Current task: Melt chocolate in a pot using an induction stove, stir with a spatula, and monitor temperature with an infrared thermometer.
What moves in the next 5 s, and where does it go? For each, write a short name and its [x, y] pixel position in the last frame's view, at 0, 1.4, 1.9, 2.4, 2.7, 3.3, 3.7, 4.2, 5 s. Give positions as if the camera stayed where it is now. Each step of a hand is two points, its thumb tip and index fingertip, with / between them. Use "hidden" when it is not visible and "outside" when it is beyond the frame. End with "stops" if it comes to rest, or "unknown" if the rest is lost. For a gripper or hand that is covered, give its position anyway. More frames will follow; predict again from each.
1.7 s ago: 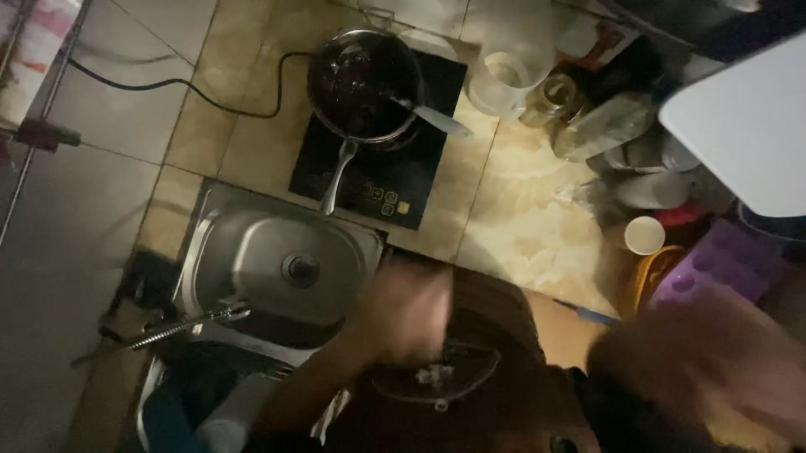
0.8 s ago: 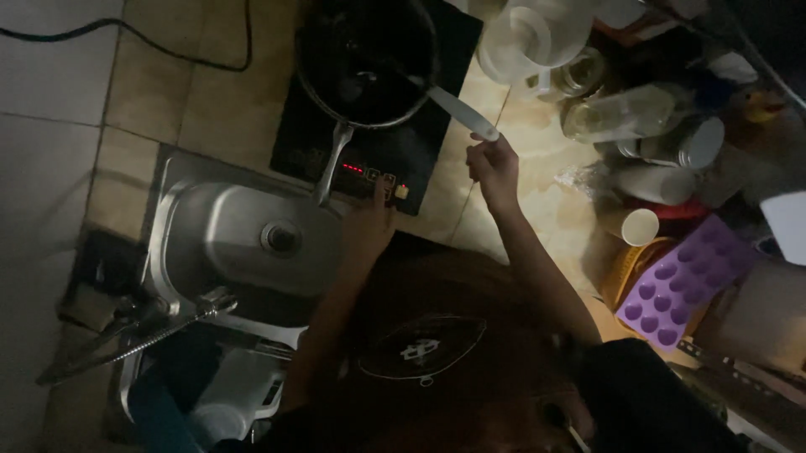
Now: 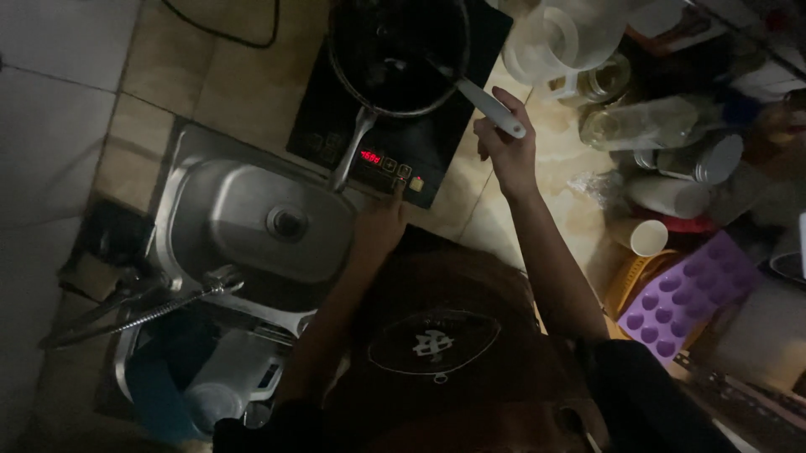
black induction stove: [399, 91] [402, 88] [399, 97] [400, 128] [406, 131] [419, 140] stops
long-handled steel saucepan: [397, 53] [397, 53] [399, 68] [401, 106] [416, 109] stops
steel pot of melted chocolate: [398, 45] [398, 45] [401, 59] [406, 100] [422, 105] stops
spatula with pale blue handle: [471, 92] [471, 92] [471, 92] [471, 92] [471, 92] [471, 92] [485, 160] [471, 166] [472, 144]
left hand: [405, 202]/[396, 196] [300, 116]/[303, 127] [297, 126]/[305, 137] [302, 154]/[305, 153] [310, 159]/[304, 175] [354, 194]/[355, 190] [380, 192]/[373, 184] [372, 192]/[367, 185] [388, 164]/[382, 158]
right hand: [480, 122]/[494, 94] [476, 137]/[490, 113] [448, 168]/[448, 169] [489, 181]/[473, 174] [552, 93]/[562, 87] [490, 197]/[512, 153] [473, 170]/[472, 156] [465, 172]/[463, 158] [463, 150]/[461, 141]

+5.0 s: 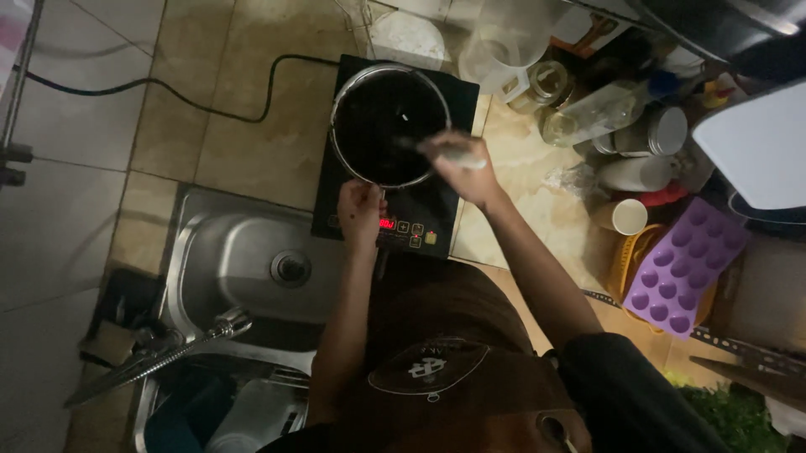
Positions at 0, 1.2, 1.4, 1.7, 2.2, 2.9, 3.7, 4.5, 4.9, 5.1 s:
spatula with pale blue handle: [441, 151] [428, 135] [439, 173] [438, 174] [463, 171] [434, 188] [422, 177] [430, 177] [424, 178] [415, 175]
left hand: [375, 188]/[369, 184] [361, 183]/[356, 174] stops
right hand: [433, 156]/[430, 149] [412, 145]/[414, 140] [424, 175]/[429, 174] [428, 175]/[426, 169] [447, 165]/[444, 165] [419, 188]/[420, 179] [409, 178]/[412, 173] [410, 188]/[414, 179] [406, 185]/[416, 182] [402, 188]/[407, 170]

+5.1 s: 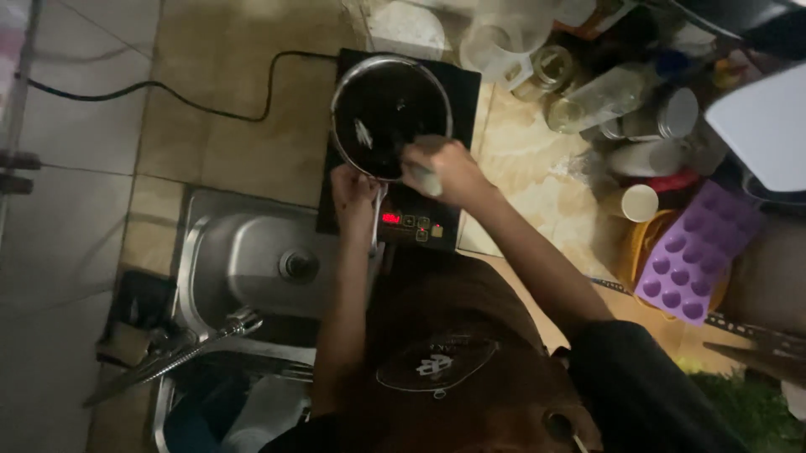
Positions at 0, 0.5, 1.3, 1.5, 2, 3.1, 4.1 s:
spatula with pale blue handle: [418, 166] [471, 124] [429, 182] [443, 195] [446, 155] [450, 47] [438, 109]
right hand: [406, 180]/[410, 161] [464, 118]/[468, 133] [421, 181]/[428, 179] [426, 188]/[435, 188] [434, 156]/[442, 153] [427, 55]/[454, 61] [424, 116]/[431, 119]

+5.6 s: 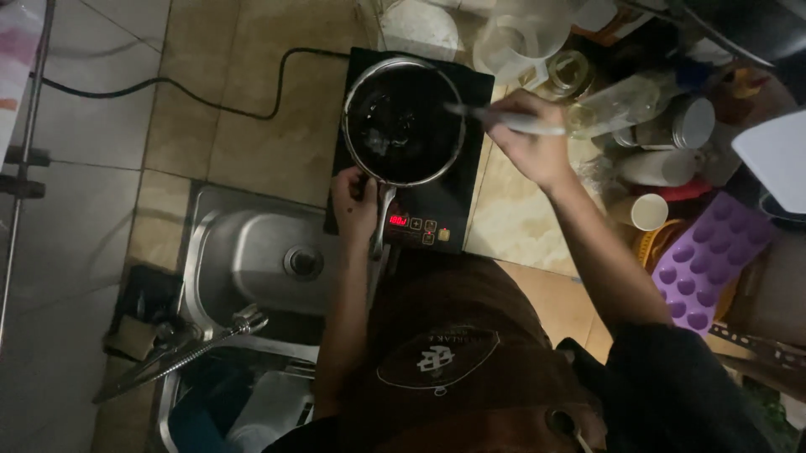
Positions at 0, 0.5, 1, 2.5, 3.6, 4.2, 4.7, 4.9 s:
spatula with pale blue handle: [497, 118] [472, 131] [444, 139] [459, 148] [400, 166] [469, 176] [503, 129] [480, 148]
left hand: [373, 179]/[363, 174] [371, 180]/[365, 177] [370, 177]/[362, 174] [371, 182]/[371, 194] [380, 198]/[377, 199] [424, 244]/[417, 240] [399, 242]/[397, 235] [402, 241]/[400, 237]
right hand: [482, 124]/[486, 114] [459, 146]/[459, 130] [420, 150]/[423, 144] [446, 153]/[446, 150] [385, 182]/[391, 172] [475, 187]/[460, 184] [497, 140]/[492, 132] [467, 162]/[471, 151]

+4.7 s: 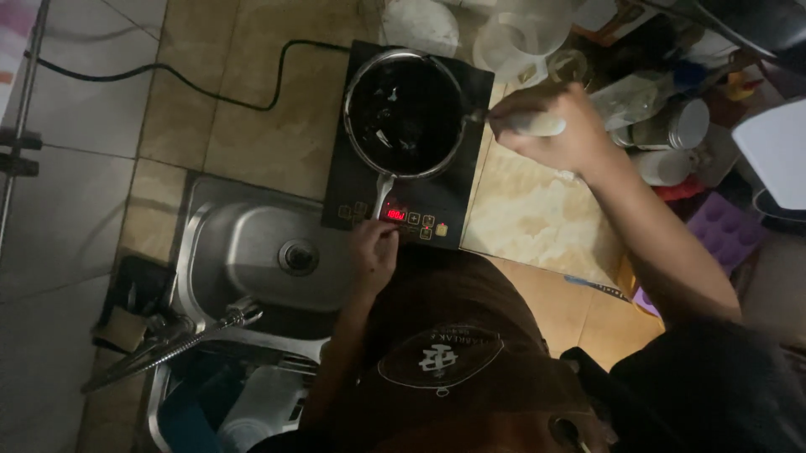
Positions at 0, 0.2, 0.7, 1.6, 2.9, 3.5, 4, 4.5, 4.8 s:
steel pot of melted chocolate: [404, 113] [404, 113] [404, 113] [404, 113] [404, 113] [403, 117] [405, 115] [409, 102] [417, 66]
spatula with pale blue handle: [506, 122] [483, 141] [469, 138] [475, 147] [475, 147] [470, 149] [470, 143] [484, 123] [519, 90]
left hand: [398, 235]/[396, 228] [401, 234]/[399, 230] [454, 261]/[454, 246] [463, 274]/[469, 239] [417, 207]/[433, 207] [360, 60]/[360, 75] [357, 53]/[360, 72] [363, 45]/[356, 63] outside/[355, 6]
right hand: [500, 133]/[495, 124] [470, 154]/[473, 144] [458, 145]/[455, 130] [465, 154]/[464, 144] [469, 163]/[474, 139] [479, 155]/[482, 137] [485, 138]/[455, 144] [491, 116]/[465, 125] [528, 84]/[505, 89]

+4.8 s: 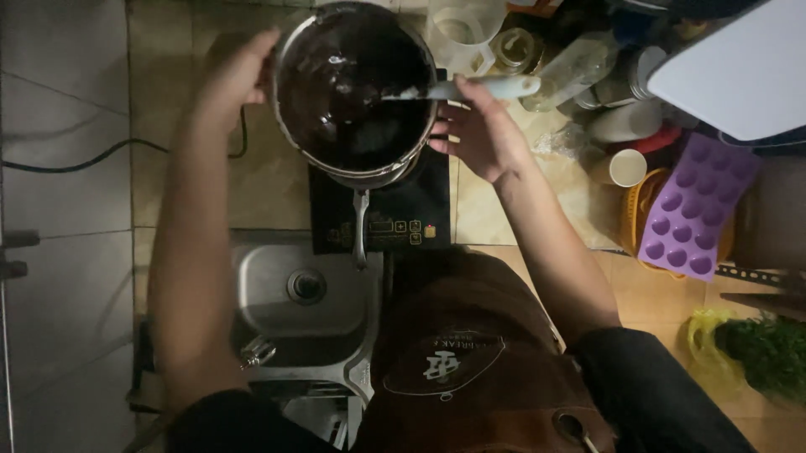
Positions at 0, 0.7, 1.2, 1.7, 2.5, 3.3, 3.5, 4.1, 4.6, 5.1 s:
steel pot of melted chocolate: [354, 92] [484, 180] [690, 353] outside outside outside outside outside outside outside
spatula with pale blue handle: [456, 91] [572, 195] [751, 410] outside outside outside outside outside outside outside
left hand: [273, 35]/[289, 48] [425, 134]/[409, 154] [668, 299]/[627, 281] outside outside outside outside outside outside outside
right hand: [461, 84]/[445, 92] [562, 193]/[554, 185] [759, 403]/[736, 390] outside outside outside outside outside outside outside

